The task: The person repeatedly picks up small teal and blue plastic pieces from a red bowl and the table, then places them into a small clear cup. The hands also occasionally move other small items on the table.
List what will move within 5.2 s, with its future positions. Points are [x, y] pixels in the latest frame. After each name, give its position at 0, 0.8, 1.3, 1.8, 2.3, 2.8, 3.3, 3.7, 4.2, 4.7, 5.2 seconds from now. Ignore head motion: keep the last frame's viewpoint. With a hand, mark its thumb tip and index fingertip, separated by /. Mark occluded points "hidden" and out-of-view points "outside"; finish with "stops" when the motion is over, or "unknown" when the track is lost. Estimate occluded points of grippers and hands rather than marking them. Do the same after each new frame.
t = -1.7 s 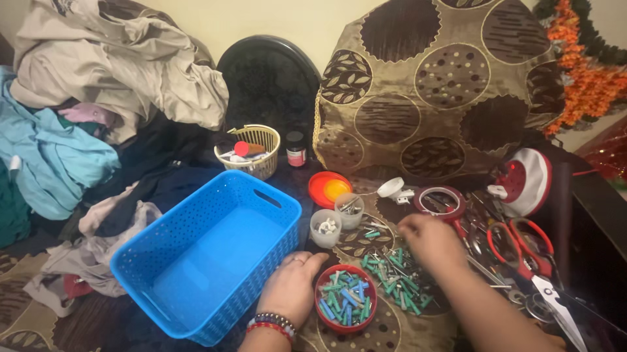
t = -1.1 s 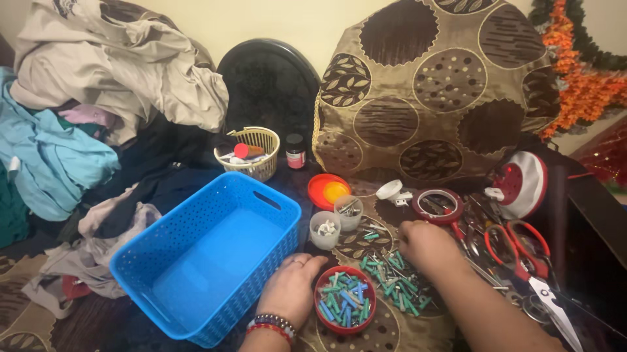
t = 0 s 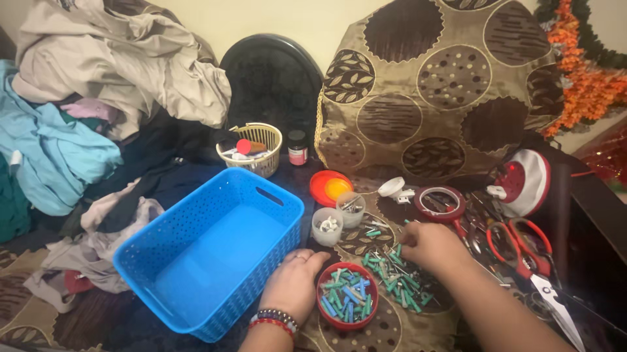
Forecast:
teal wall plug: [373, 233] [373, 233] [373, 240] [397, 225] hidden hidden hidden hidden hidden hidden hidden
metal screw: hidden hidden hidden hidden hidden hidden hidden [378, 237] [360, 193] hidden hidden
metal screw: hidden hidden hidden hidden hidden hidden hidden hidden hidden [377, 243] [355, 194]
right hand: [405, 254]/[404, 240] [379, 211]/[376, 205] [384, 247]/[383, 235] [402, 234]/[409, 225] [391, 239]/[395, 235] [354, 202]/[349, 201] [381, 245]/[373, 225] [380, 243]/[387, 235] [368, 199]/[370, 191] [380, 245]/[382, 242] [363, 200]/[362, 189]

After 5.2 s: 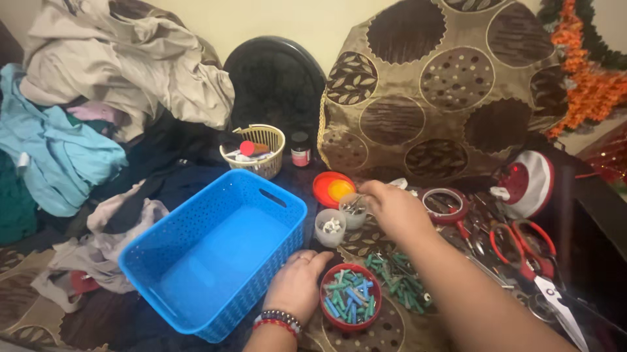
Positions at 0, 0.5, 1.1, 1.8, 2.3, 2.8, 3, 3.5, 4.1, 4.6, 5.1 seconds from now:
metal screw: hidden [383, 255] [346, 214] hidden hidden hidden hidden hidden hidden hidden hidden
metal screw: hidden hidden hidden hidden hidden hidden [384, 251] [353, 205] hidden hidden hidden
metal screw: hidden hidden hidden hidden hidden hidden hidden hidden [374, 262] [363, 198] hidden
right hand: [366, 202]/[366, 191] [389, 258]/[390, 251] [351, 226]/[354, 220] [386, 261]/[374, 249] [389, 250]/[382, 246] [383, 261]/[383, 254] [392, 257]/[391, 246] [362, 210]/[360, 205] [379, 270]/[381, 259] [371, 208]/[371, 198] [380, 264]/[380, 255]

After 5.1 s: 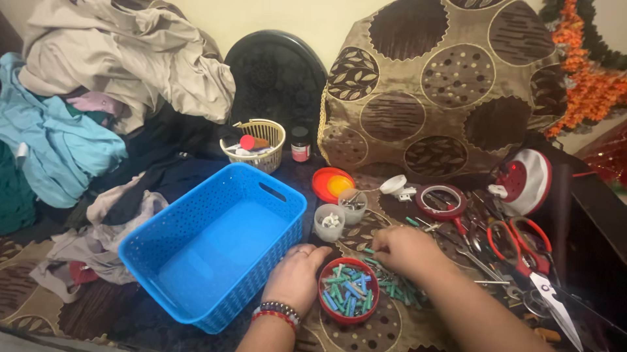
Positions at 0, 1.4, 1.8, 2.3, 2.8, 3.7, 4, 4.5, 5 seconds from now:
teal wall plug: [368, 250] [368, 250] [368, 250] [384, 231] hidden hidden hidden hidden hidden
metal screw: hidden [376, 247] [361, 193] hidden hidden hidden hidden hidden hidden
right hand: [379, 259]/[378, 250] [377, 253]/[383, 242] [368, 206]/[373, 202] [389, 243]/[393, 235] [385, 242]/[386, 233] [381, 273]/[381, 259] [389, 248]/[390, 237] [381, 275]/[382, 269] [353, 212]/[355, 209]

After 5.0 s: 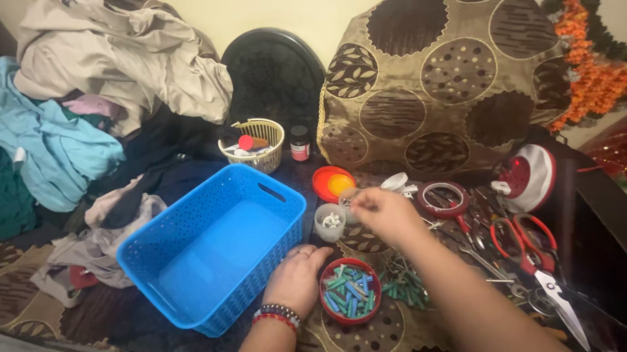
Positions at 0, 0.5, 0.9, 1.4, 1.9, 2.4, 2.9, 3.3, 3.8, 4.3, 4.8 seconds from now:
left hand: [314, 268]/[328, 250] [312, 267]/[331, 249] [310, 266]/[329, 249] [311, 272]/[328, 250] [314, 274]/[329, 249] [313, 270]/[330, 249] [315, 281]/[329, 249] [320, 261]/[327, 244] [319, 293]/[325, 275] [366, 284]/[370, 281] [367, 266]/[366, 265]
right hand: [354, 213]/[356, 210] [390, 285]/[382, 280] [388, 264]/[377, 259] [374, 207]/[375, 202] [378, 271]/[373, 256] [377, 268]/[380, 262] [371, 225]/[370, 217] [384, 257]/[381, 248] [402, 294]/[396, 277] [499, 255]/[488, 242] [489, 260]/[479, 245]

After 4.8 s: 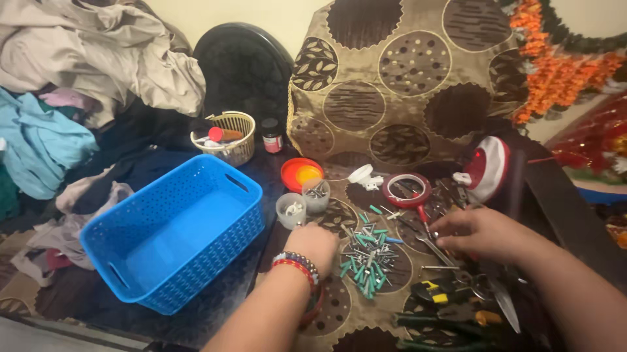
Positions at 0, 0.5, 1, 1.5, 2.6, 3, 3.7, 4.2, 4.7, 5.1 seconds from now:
left hand: [325, 251]/[327, 250] [304, 208]/[308, 207] [363, 257]/[367, 254] [304, 264]/[305, 258] [293, 207]/[300, 201] [347, 260]/[342, 251] [347, 256]/[343, 247] [312, 194]/[301, 192] [336, 203]/[338, 201] [396, 230]/[402, 219]

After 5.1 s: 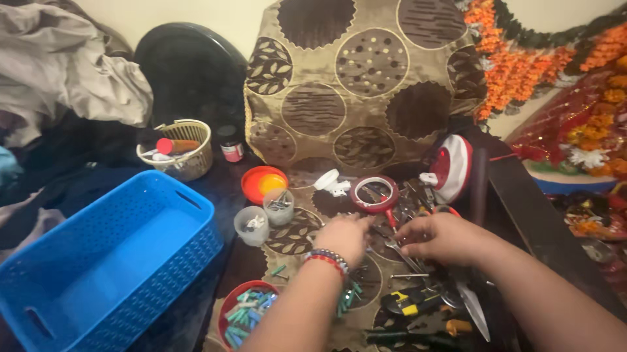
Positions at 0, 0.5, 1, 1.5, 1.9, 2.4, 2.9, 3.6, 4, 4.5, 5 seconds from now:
left hand: [364, 239]/[370, 226] [360, 244]/[365, 239] [278, 198]/[276, 187] [285, 258]/[288, 252] [289, 265]/[294, 253] [338, 208]/[339, 203] [344, 204]/[351, 198] [341, 200]/[342, 197] [344, 206]/[341, 205] [319, 211]/[315, 208] [253, 210]/[257, 207]
right hand: [401, 254]/[397, 242] [404, 256]/[401, 243] [403, 259]/[395, 243] [401, 257]/[398, 240] [404, 254]/[402, 240] [409, 262]/[400, 244] [411, 264]/[402, 244] [415, 262]/[404, 243] [413, 261]/[404, 242] [407, 255]/[402, 239] [406, 255]/[403, 239]

